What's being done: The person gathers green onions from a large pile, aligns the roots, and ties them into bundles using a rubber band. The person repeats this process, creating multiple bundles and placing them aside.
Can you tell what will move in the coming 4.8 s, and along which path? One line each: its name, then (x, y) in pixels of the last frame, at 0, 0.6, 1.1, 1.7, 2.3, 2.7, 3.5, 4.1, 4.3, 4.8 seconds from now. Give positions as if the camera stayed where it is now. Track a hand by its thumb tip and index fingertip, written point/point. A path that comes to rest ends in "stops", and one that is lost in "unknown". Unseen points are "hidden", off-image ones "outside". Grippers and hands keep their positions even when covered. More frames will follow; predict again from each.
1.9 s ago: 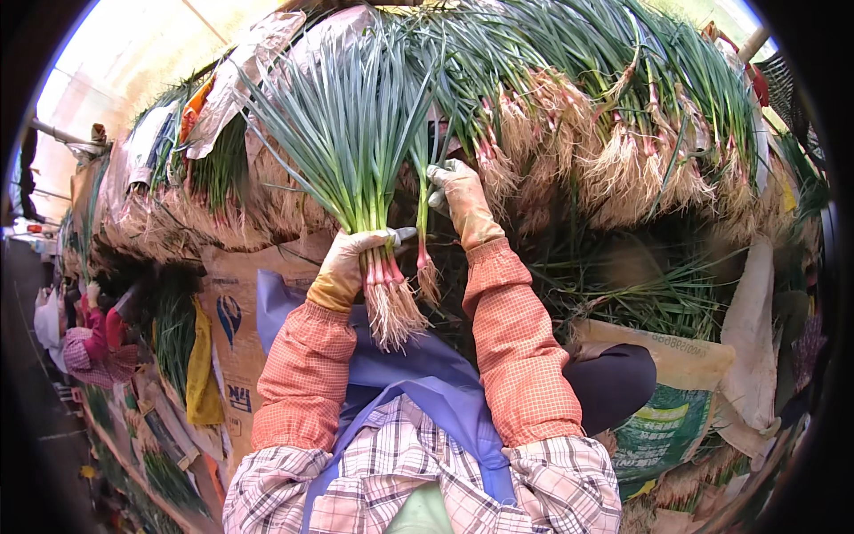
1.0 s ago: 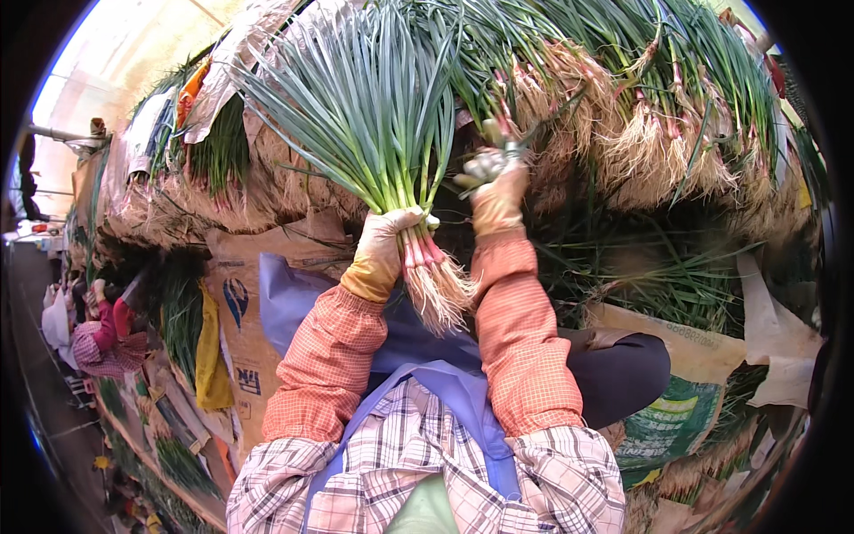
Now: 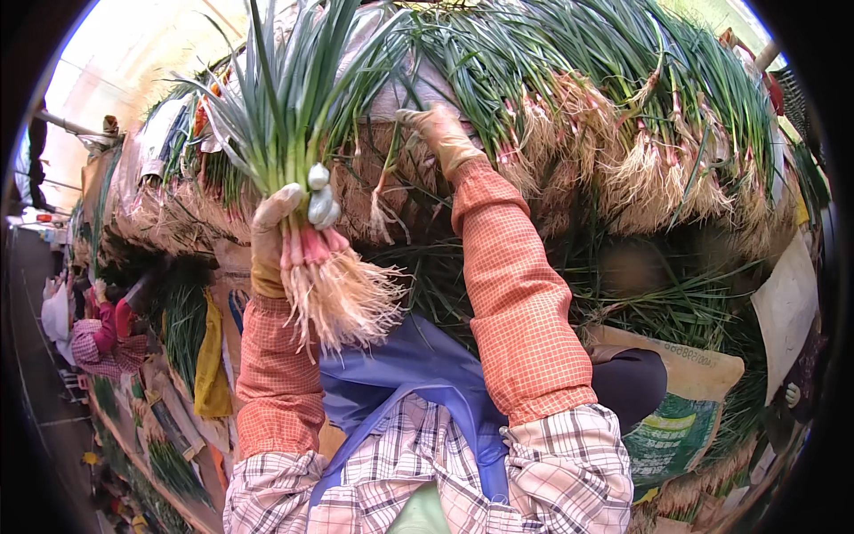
bunch of green onions: (294, 160) (342, 172) (369, 143) (389, 153) (342, 154) (356, 154) (383, 157) (318, 141) (360, 154) (360, 174)
left hand: (285, 194)/(320, 178) (342, 207)/(379, 196) (398, 170)/(412, 164) (422, 183)/(439, 183) (359, 186)/(387, 176) (371, 189)/(395, 182) (413, 186)/(433, 182) (348, 166)/(365, 165) (378, 186)/(396, 189) (379, 214)/(401, 209)
right hand: (405, 114)/(416, 116) (375, 186)/(367, 186) (486, 167)/(503, 154) (497, 160)/(500, 142) (461, 191)/(442, 190) (478, 212)/(461, 218) (451, 180)/(456, 189) (437, 187)/(418, 198) (401, 216)/(394, 215) (402, 152)/(394, 157)

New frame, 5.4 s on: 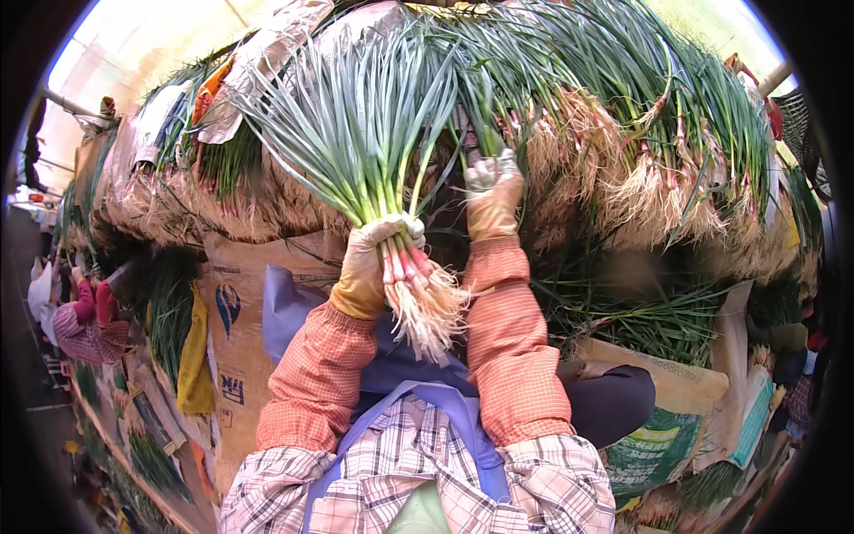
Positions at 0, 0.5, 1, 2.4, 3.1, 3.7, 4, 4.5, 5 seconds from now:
bunch of green onions: (371, 184) (373, 190) (381, 165) (396, 178) (395, 180) (402, 178) (363, 142) (406, 101) (382, 99)
left hand: (389, 217)/(409, 223) (389, 228)/(406, 238) (400, 196)/(429, 187) (412, 216)/(440, 222) (402, 220)/(430, 219) (422, 221)/(441, 204) (382, 177)/(406, 175) (442, 127)/(456, 131) (400, 118)/(422, 119)
right hand: (513, 150)/(491, 136) (444, 235)/(444, 229) (479, 204)/(477, 211) (446, 178)/(445, 179) (444, 175)/(434, 176) (500, 171)/(492, 180) (477, 186)/(481, 182) (530, 151)/(536, 141) (509, 195)/(513, 180)

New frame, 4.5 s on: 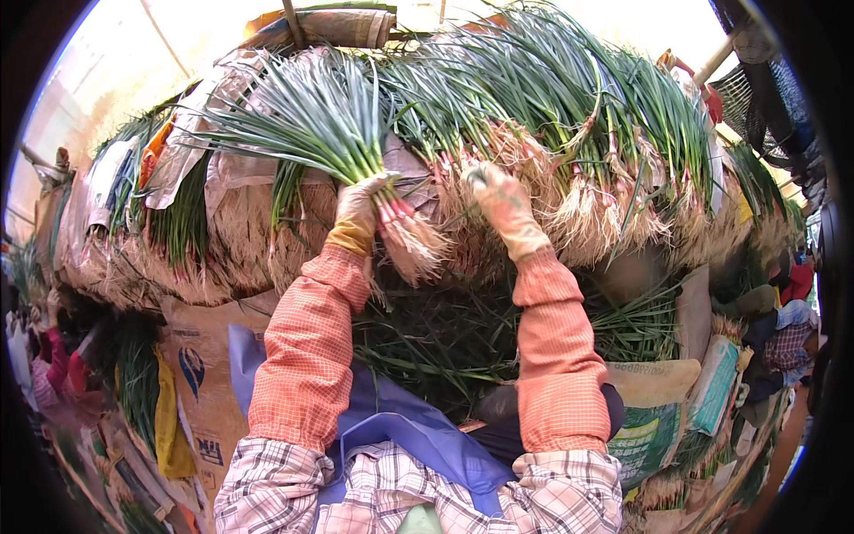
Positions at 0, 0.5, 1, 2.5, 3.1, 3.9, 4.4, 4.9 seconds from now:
bunch of green onions: (344, 154) (321, 153) (308, 184) (345, 250) (349, 229) (275, 214) (343, 225) (345, 241)
left hand: (380, 177)/(395, 179) (339, 171)/(361, 170) (320, 200)/(347, 195) (368, 289)/(385, 289) (365, 255)/(395, 248) (271, 236)/(304, 217) (364, 249)/(397, 241) (348, 274)/(381, 268)
right hand: (469, 190)/(475, 178) (452, 237)/(455, 220) (436, 235)/(454, 219) (502, 215)/(486, 206) (450, 224)/(477, 211) (457, 200)/(469, 200) (448, 261)/(454, 254) (401, 259)/(408, 234)

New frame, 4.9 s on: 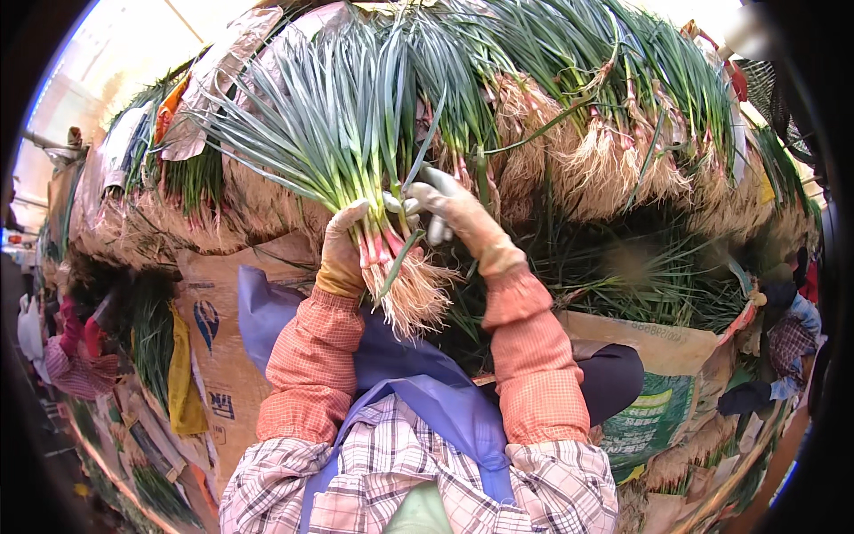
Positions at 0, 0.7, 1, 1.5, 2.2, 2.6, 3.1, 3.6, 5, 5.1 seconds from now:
bunch of green onions: (358, 171) (361, 181) (351, 182) (349, 167) (359, 171) (374, 169) (338, 166) (357, 160) stops
left hand: (360, 204)/(394, 198) (381, 217)/(401, 215) (370, 215)/(398, 220) (349, 200)/(395, 186) (372, 209)/(399, 205) (384, 207)/(414, 192) (341, 196)/(382, 177) (369, 188)/(406, 190) (375, 201)/(408, 203) (374, 199)/(405, 197)
right hand: (414, 190)/(423, 171) (448, 160)/(419, 151) (417, 220)/(408, 223) (408, 189)/(418, 186) (409, 181)/(405, 183) (481, 162)/(490, 151) (471, 171)/(454, 169) (415, 212)/(408, 208) (421, 220)/(421, 209) (430, 216)/(424, 212)

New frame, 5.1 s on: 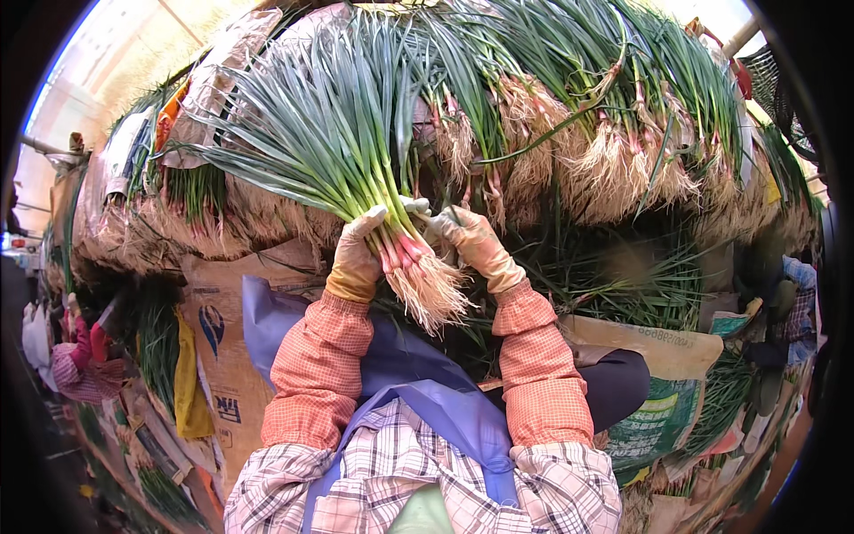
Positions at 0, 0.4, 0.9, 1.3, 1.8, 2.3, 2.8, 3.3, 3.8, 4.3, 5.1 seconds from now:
bunch of green onions: (360, 171) (337, 159) (335, 167) (328, 171) (362, 177) (375, 185) (371, 193) (372, 198) (361, 202) (305, 236) (363, 185)
left hand: (377, 209)/(408, 205) (355, 185)/(379, 174) (356, 200)/(385, 192) (343, 204)/(379, 184) (380, 212)/(421, 205) (388, 226)/(418, 222) (379, 230)/(408, 228) (378, 243)/(407, 236) (360, 243)/(393, 230) (282, 285)/(325, 259) (371, 225)/(403, 209)
right hand: (434, 224)/(428, 219) (470, 260)/(470, 248) (405, 150)/(404, 157) (487, 199)/(496, 198) (468, 204)/(470, 204) (422, 173)/(422, 177) (416, 170)/(416, 167) (486, 155)/(462, 143) (632, 178)/(622, 195) (592, 247)/(589, 248) (462, 244)/(465, 237)

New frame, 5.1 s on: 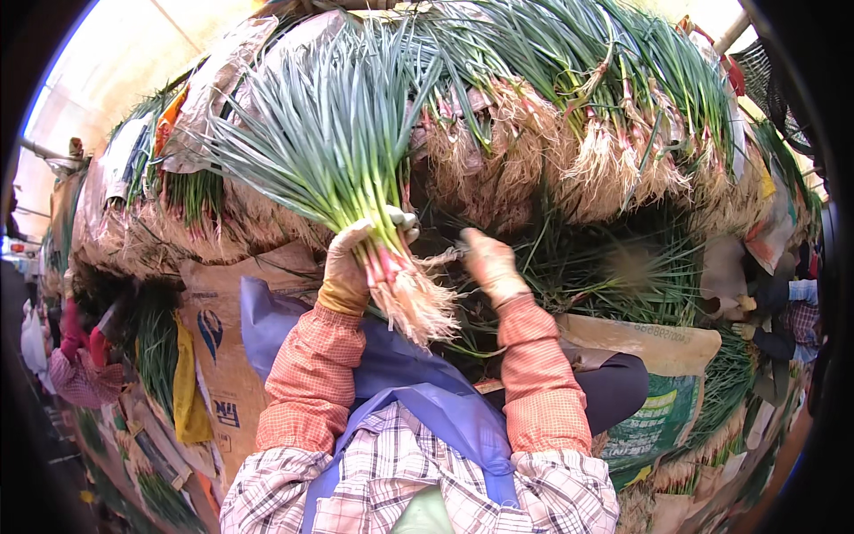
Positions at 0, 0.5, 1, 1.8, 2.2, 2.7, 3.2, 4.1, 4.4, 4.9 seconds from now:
bunch of green onions: (354, 187) (344, 186) (336, 169) (352, 170) (342, 160) (319, 148) (308, 170) (366, 190) (361, 188) (344, 194)
left hand: (362, 225)/(393, 209) (345, 234)/(374, 221) (332, 206)/(371, 180) (358, 209)/(390, 197) (357, 197)/(382, 184) (338, 170)/(356, 163) (308, 196)/(346, 170) (367, 228)/(404, 223) (370, 229)/(404, 230) (345, 232)/(382, 216)
right hand: (454, 244)/(456, 237) (392, 228)/(397, 224) (414, 130)/(433, 117) (394, 178)/(390, 188) (448, 127)/(441, 134) (461, 122)/(470, 124) (473, 198)/(465, 199) (425, 186)/(420, 187) (393, 176)/(392, 170) (474, 146)/(452, 139)

